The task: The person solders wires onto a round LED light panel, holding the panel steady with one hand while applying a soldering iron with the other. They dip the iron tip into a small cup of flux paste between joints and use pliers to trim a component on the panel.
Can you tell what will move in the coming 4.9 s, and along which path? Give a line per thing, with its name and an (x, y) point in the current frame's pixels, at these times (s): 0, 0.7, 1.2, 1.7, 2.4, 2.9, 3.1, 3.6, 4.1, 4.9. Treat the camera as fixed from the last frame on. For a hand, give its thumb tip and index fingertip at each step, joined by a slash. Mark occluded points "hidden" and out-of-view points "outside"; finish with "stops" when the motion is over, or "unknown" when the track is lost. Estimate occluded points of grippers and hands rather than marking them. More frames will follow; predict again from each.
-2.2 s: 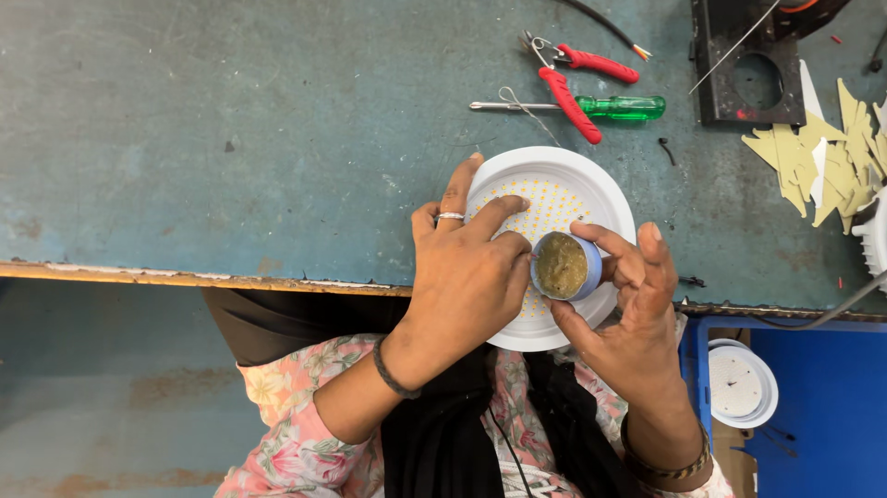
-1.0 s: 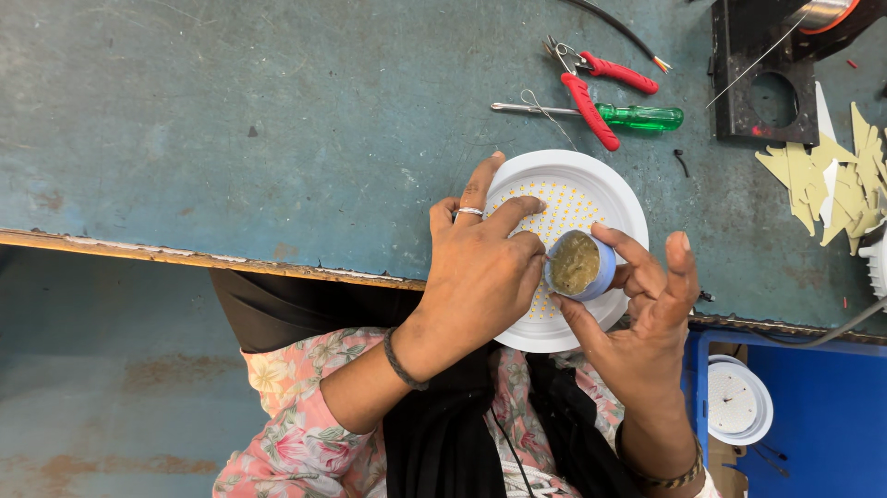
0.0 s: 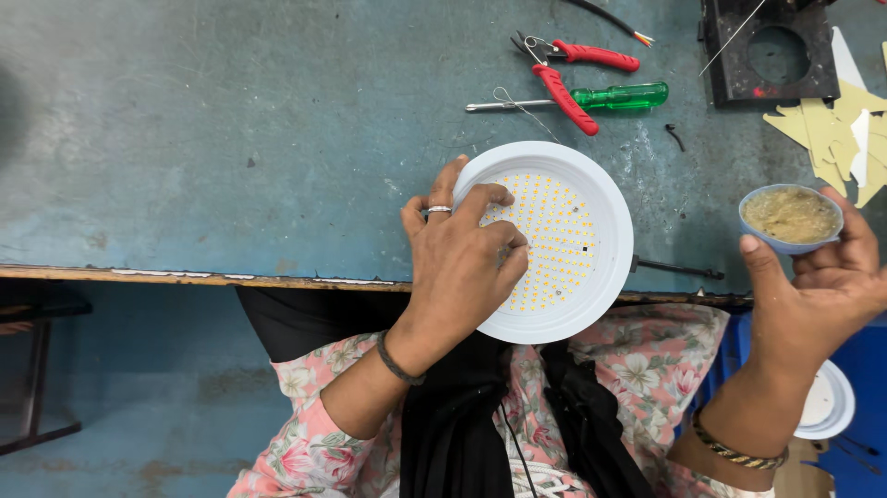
round white LED light panel: (535, 242) (526, 246) (531, 245) (545, 235) (468, 249) (474, 249) (474, 250) (473, 252) (471, 251) (483, 251)
small blue cup of flux paste: (790, 220) (745, 215) stops
blue-handled soldering iron: hidden hidden hidden hidden (778, 246) (713, 268) (708, 266) (703, 260) (721, 208) (807, 213)
left hand: (517, 249)/(514, 250) (509, 260)/(505, 257) (512, 261)/(508, 259) (518, 242)/(513, 240) (457, 257)/(455, 250) (462, 259)/(460, 253) (462, 259)/(460, 253) (461, 260)/(459, 256) (462, 263)/(460, 254) (473, 262)/(468, 255)
right hand: (739, 246)/(823, 214) outside outside (854, 239)/(823, 214) (840, 261)/(799, 234) (723, 260)/(724, 261) (720, 256)/(719, 256) (715, 250)/(711, 246) (732, 189)/(719, 194) (867, 189)/(826, 203)

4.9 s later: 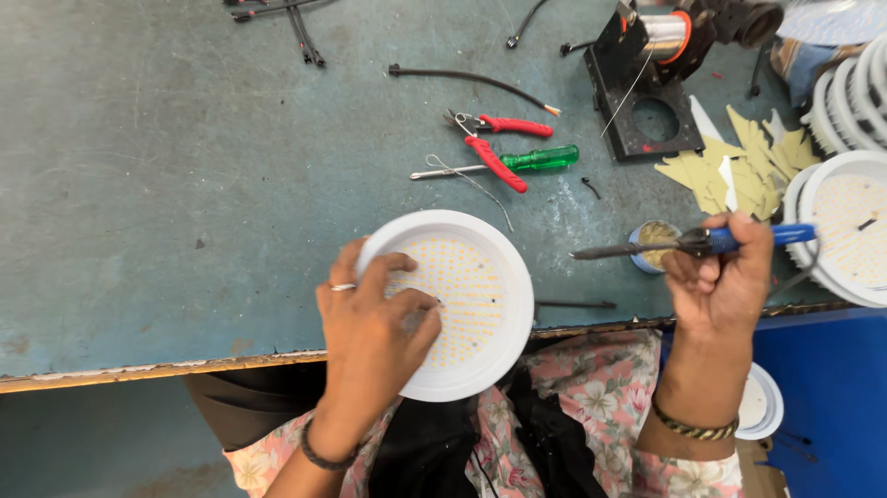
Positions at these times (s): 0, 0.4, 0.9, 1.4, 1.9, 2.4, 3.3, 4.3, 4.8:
round white LED light panel: (442, 304) (505, 308) (509, 304) (510, 304) (510, 304) (507, 305) (504, 309) (502, 309) (490, 306)
blue-handled soldering iron: (705, 241) (726, 265) (669, 345) (654, 354) (644, 361) (655, 358) (631, 358) (598, 277) (605, 276)
left hand: (433, 316)/(429, 310) (489, 317)/(484, 312) (488, 316)/(484, 313) (490, 317)/(485, 314) (486, 319)/(484, 315) (486, 319)/(482, 315) (485, 322)/(479, 317) (476, 335)/(484, 298) (417, 321)/(400, 276)
right hand: (743, 218)/(717, 232) (764, 244)/(737, 261) (709, 338)/(726, 332) (665, 352)/(678, 343) (641, 351)/(656, 349) (669, 355)/(704, 340) (628, 341)/(635, 346) (610, 328)/(608, 285) (604, 324)/(612, 292)

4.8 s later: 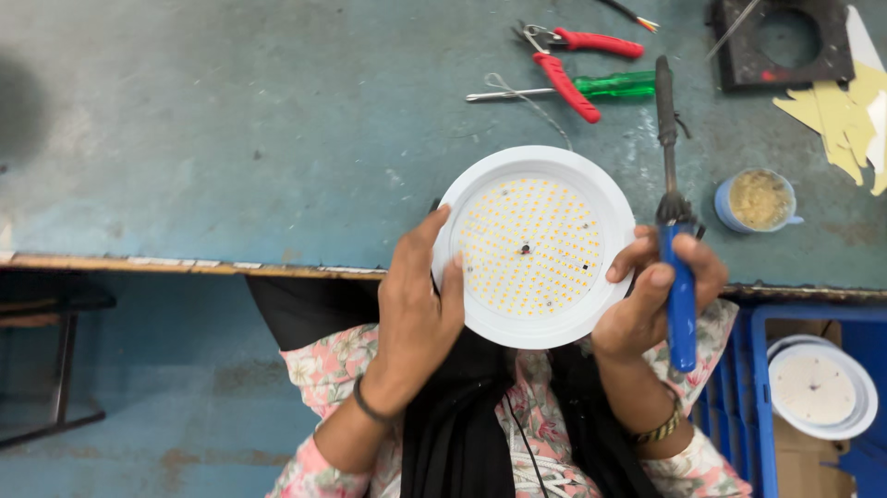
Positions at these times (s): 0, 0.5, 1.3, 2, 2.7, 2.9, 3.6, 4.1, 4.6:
round white LED light panel: (534, 246) (502, 232) (497, 240) (492, 241) stops
blue-handled soldering iron: (675, 228) (611, 189) (601, 202) (597, 204) (596, 194) stops
left hand: (456, 253)/(441, 205) (507, 150)/(518, 113) (475, 251)/(478, 235) (476, 265)/(485, 252) (476, 240)/(478, 230) (477, 242)/(479, 230) (473, 236)/(485, 227) (478, 239)/(480, 224) (476, 246)/(470, 226)
right hand: (662, 281)/(679, 248) (569, 241)/(601, 205) (566, 257)/(586, 226) (564, 257)/(582, 225) (565, 251)/(581, 216) stops

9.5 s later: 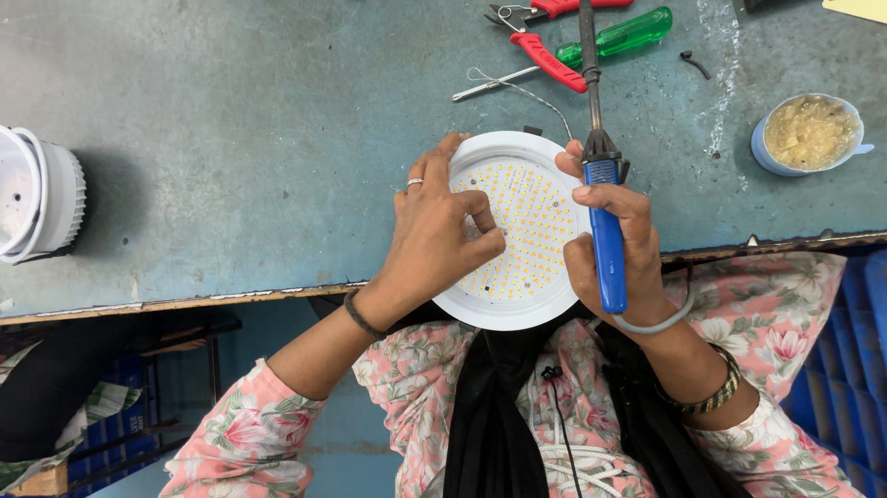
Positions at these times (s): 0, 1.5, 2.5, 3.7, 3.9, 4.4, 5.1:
round white LED light panel: (509, 231) (550, 241) (549, 235) (558, 233) stops
small blue cup of flux paste: (807, 134) (718, 203) (554, 231) (557, 217) (557, 217) (557, 226) (554, 232)
blue-handled soldering iron: (600, 166) outside (634, 156) (648, 136) (646, 136) (655, 144) (653, 151)
left hand: (492, 241)/(483, 233) (531, 246)/(521, 237) (537, 237)/(529, 225) (539, 233)/(536, 225) stops
right hand: (583, 231)/(586, 197) (695, 240)/(780, 166) (576, 278)/(591, 204) (584, 263)/(611, 191) (584, 262)/(607, 190) (585, 270)/(613, 202) (584, 277)/(617, 209)

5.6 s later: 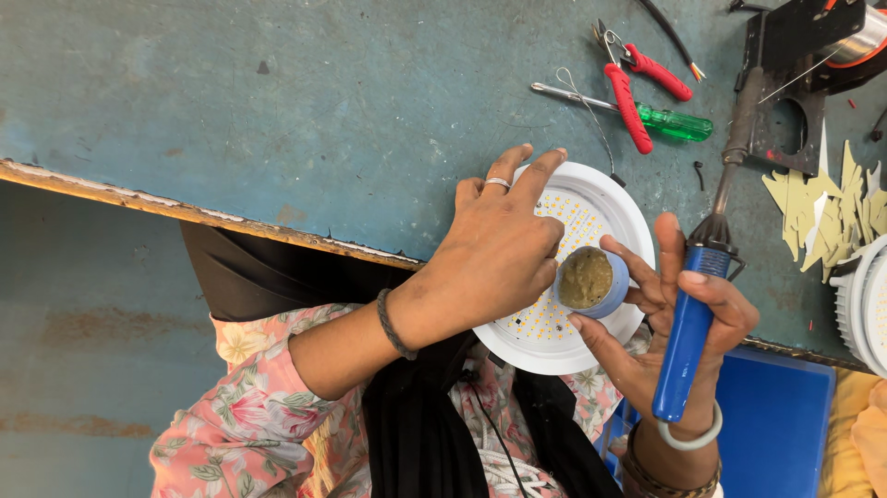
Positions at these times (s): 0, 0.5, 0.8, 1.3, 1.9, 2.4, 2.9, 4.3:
round white LED light panel: (557, 267) (558, 267) (558, 267) (558, 267) (552, 269) (543, 266) (536, 263) (529, 265)
small blue cup of flux paste: (590, 281) (588, 281) (591, 276) (589, 281) (668, 282) (708, 264) (706, 268) (754, 291)
blue-handled soldering iron: (708, 252) (703, 251) (705, 246) (708, 252) (819, 276) (814, 290) (798, 290) (677, 350)
left hand: (542, 265)/(538, 251) (543, 265)/(539, 251) (542, 264)/(538, 250) (543, 265)/(539, 251) (536, 261)/(529, 258) (517, 265)/(511, 260) (511, 262)/(508, 258) (506, 267)/(501, 262)
right hand: (574, 319)/(678, 285) (572, 321)/(674, 285) (572, 314)/(676, 278) (573, 323)/(676, 286) (638, 318)/(770, 305) (677, 287)/(793, 296) (667, 287)/(774, 290) (668, 337)/(665, 321)

